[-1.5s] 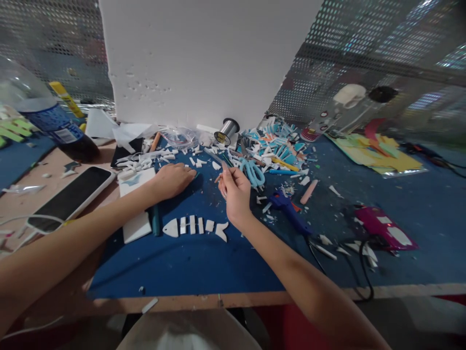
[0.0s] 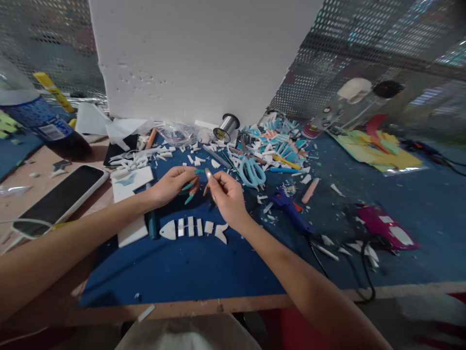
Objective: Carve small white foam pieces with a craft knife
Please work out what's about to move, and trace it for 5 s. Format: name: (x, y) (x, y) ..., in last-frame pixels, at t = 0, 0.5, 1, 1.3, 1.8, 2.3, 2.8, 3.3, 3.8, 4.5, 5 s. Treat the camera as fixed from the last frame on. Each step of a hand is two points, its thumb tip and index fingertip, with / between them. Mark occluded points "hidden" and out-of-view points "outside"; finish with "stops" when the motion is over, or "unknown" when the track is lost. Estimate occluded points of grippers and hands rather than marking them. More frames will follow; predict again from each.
small white foam piece: (208, 173) (214, 171) (218, 167) (222, 167) (244, 160) (240, 163) (237, 162) (235, 162) (233, 164) (222, 167) (206, 177)
left hand: (199, 170)/(191, 189) (195, 169)/(188, 179) (189, 157)/(191, 165) (195, 158)/(194, 161) (189, 167)/(187, 165) (196, 179)/(193, 171) (191, 167)/(188, 167) (194, 169)/(190, 167) (196, 173)/(198, 175) (193, 164)/(187, 173) (205, 170)/(198, 185)
right hand: (209, 176)/(211, 193) (215, 173)/(213, 189) (219, 168)/(218, 185) (222, 167)/(221, 184) (246, 161)/(241, 178) (241, 162)/(236, 180) (237, 162)/(232, 179) (235, 163)/(231, 180) (234, 164)/(230, 181) (222, 170)/(220, 184) (206, 182)/(208, 198)

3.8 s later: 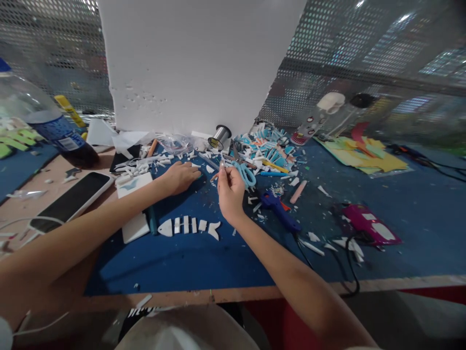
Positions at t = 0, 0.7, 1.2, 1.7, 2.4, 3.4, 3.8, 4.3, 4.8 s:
small white foam piece: (222, 166) (213, 169) (199, 178) (200, 178) (200, 178) (195, 180) (197, 181) (199, 176) (201, 175)
left hand: (192, 177)/(194, 180) (188, 169)/(183, 176) (198, 173)/(193, 187) (196, 174)/(193, 186) (197, 174)/(193, 186) (195, 174)/(185, 184) (193, 170)/(185, 180) (197, 168)/(185, 179) (197, 174)/(192, 183)
right hand: (222, 166)/(220, 182) (212, 172)/(211, 185) (199, 182)/(200, 196) (200, 183)/(202, 196) (199, 182)/(201, 196) (194, 181)/(199, 195) (196, 179)/(200, 191) (199, 176)/(201, 191) (201, 177)/(203, 193)

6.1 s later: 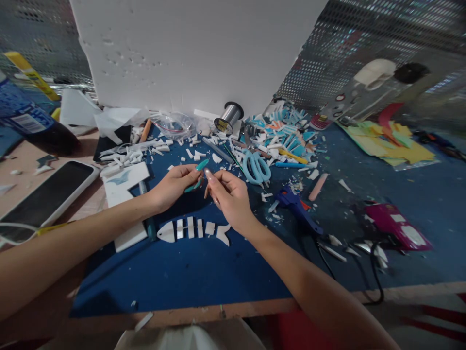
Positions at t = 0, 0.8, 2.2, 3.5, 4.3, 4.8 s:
small white foam piece: (208, 173) (203, 175) (208, 172) (210, 175) (219, 166) (234, 158)
left hand: (203, 168)/(199, 183) (203, 162)/(187, 177) (203, 168)/(196, 181) (205, 169)/(191, 183) (196, 159)/(185, 172) (199, 200)/(196, 198)
right hand: (208, 174)/(212, 194) (205, 175)/(209, 193) (208, 176)/(211, 194) (209, 173)/(209, 190) (221, 166)/(207, 184) (235, 156)/(231, 177)

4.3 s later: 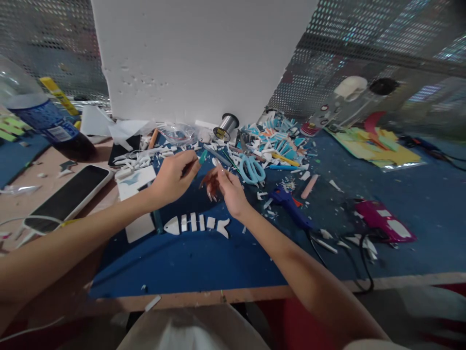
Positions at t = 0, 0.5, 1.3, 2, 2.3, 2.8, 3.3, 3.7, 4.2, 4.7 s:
small white foam piece: (218, 165) (231, 159) (232, 160) (233, 159) (232, 159) (226, 165) (214, 171) stops
left hand: (198, 160)/(190, 171) (201, 198)/(198, 197) (200, 198)/(196, 196) (199, 195)/(197, 193) (198, 194)/(194, 195) (203, 168)/(196, 183) stops
right hand: (220, 164)/(208, 181) (231, 157)/(229, 176) (233, 158)/(229, 175) (233, 156)/(230, 175) (233, 156)/(230, 176) (225, 167)/(223, 183) (214, 179)/(214, 192) (217, 175)/(216, 192) stops

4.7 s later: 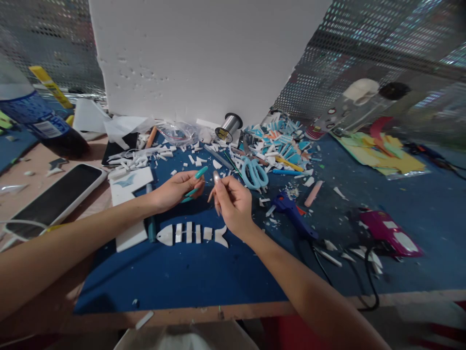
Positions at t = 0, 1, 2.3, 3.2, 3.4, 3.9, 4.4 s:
small white foam piece: (216, 175) (213, 175) (214, 174) (226, 169) (227, 168) (221, 173) (217, 175)
left hand: (205, 175)/(194, 189) (201, 170)/(192, 188) (198, 170)/(188, 183) (182, 176)/(183, 177) (181, 175)/(183, 176) (205, 174)/(199, 186) (204, 177)/(199, 186)
right hand: (217, 182)/(215, 199) (213, 177)/(213, 196) (216, 174)/(206, 193) (225, 168)/(221, 185) (226, 168)/(222, 185) (222, 176)/(218, 192) (218, 182)/(214, 196)

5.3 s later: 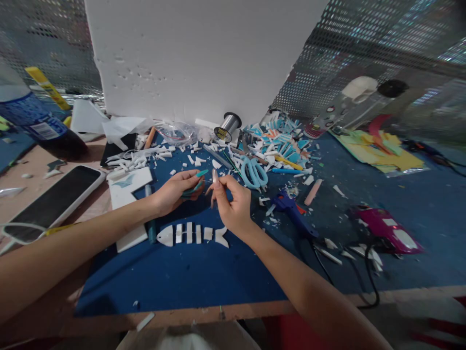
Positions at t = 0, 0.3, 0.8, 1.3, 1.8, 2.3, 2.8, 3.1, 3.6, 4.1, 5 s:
left hand: (204, 177)/(198, 186) (206, 177)/(200, 187) (204, 176)/(200, 187) (204, 176)/(200, 186) (205, 177)/(201, 186) (196, 173)/(191, 183) (193, 166)/(188, 176) (197, 171)/(193, 177) (177, 171)/(174, 176) (178, 172)/(178, 177) (205, 176)/(196, 189)
right hand: (216, 181)/(215, 196) (215, 181)/(214, 196) (216, 181)/(214, 196) (217, 181)/(215, 196) (216, 179)/(217, 196) (213, 180)/(214, 197) (210, 178)/(200, 196) (209, 178)/(204, 195) (219, 171)/(216, 187) (220, 170)/(218, 186) (216, 179)/(215, 196)

